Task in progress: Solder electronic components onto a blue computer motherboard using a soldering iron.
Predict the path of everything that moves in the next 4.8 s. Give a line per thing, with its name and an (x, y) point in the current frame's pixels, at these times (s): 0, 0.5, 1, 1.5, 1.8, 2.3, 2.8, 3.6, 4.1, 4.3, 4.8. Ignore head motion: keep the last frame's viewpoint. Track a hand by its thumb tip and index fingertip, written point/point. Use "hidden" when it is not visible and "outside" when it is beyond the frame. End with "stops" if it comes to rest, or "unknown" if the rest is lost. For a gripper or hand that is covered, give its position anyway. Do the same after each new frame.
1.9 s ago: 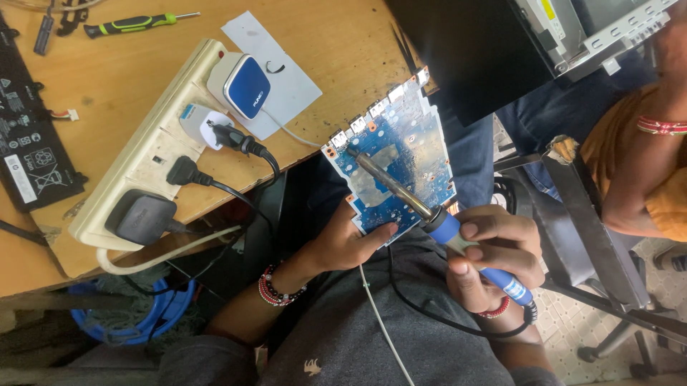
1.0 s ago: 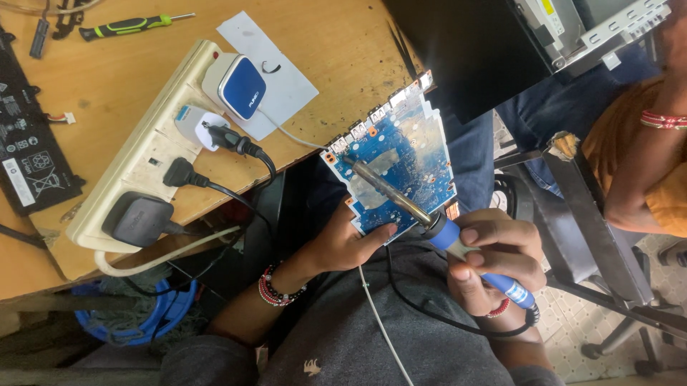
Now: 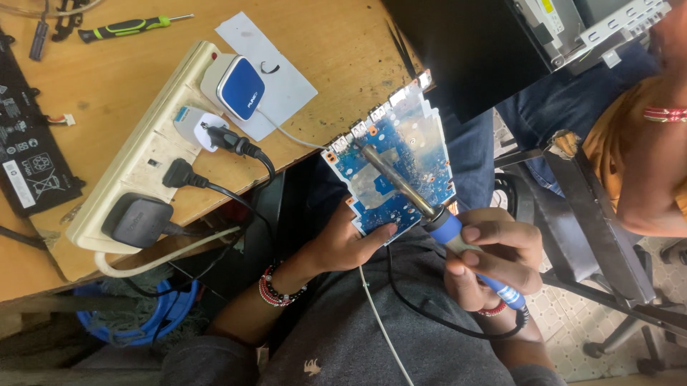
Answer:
right hand: (448, 265)/(473, 255) (454, 270)/(478, 260) (471, 271)/(487, 251) (483, 280)/(494, 254) (482, 278)/(493, 252) (487, 275)/(496, 249) (482, 274)/(489, 248) (483, 276)/(490, 249) (481, 272)/(488, 248) (473, 277)/(484, 251) (473, 276)/(484, 253)

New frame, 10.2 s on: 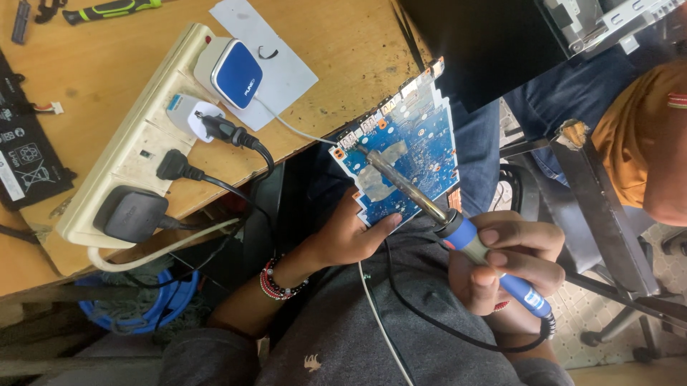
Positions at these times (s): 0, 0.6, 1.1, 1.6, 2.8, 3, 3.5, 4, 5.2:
blue computer motherboard: (400, 152) (400, 152) (399, 152) (401, 153) (396, 156) (396, 156) (384, 153) (372, 150) (371, 141)
blue-handled soldering iron: (459, 233) (455, 232) (451, 228) (453, 227) (430, 254) (440, 268) (493, 131) (455, 80) (440, 163)
left hand: (398, 218)/(399, 189) (397, 219)/(400, 188) (398, 220)/(401, 188) (399, 221)/(402, 192) (395, 223)/(400, 185) (395, 223)/(397, 181) (388, 220)/(386, 176) (392, 220)/(389, 187) (400, 228)/(374, 152)
right hand: (477, 272)/(504, 255) (469, 269)/(501, 256) (469, 264)/(491, 256) (470, 261)/(494, 253) (416, 297)/(431, 283) (424, 296)/(429, 284) (470, 187)/(484, 184) (477, 119)/(489, 103) (439, 213)/(453, 183)

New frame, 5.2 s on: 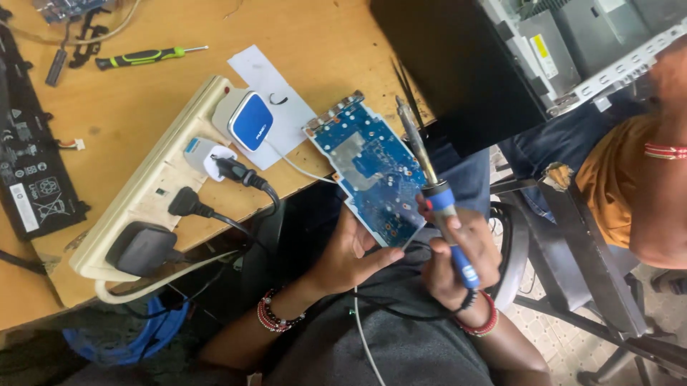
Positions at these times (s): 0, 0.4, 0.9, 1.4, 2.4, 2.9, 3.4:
blue computer motherboard: (370, 169) (359, 153) (364, 136) (363, 134) (337, 129) stops
blue-handled soldering iron: (438, 197) (411, 179) (391, 163) (404, 163) (388, 136) (377, 136) (388, 117)
left hand: (398, 255)/(374, 182) (392, 237)/(392, 198) (382, 222)/(385, 187) (382, 242)/(389, 193) outside/(295, 377) outside outside
right hand: (437, 245)/(450, 217) (404, 223)/(415, 197) (391, 206)/(396, 181) (405, 208)/(411, 182) (390, 174)/(396, 153) (376, 174)/(382, 151) (396, 159)/(394, 133)

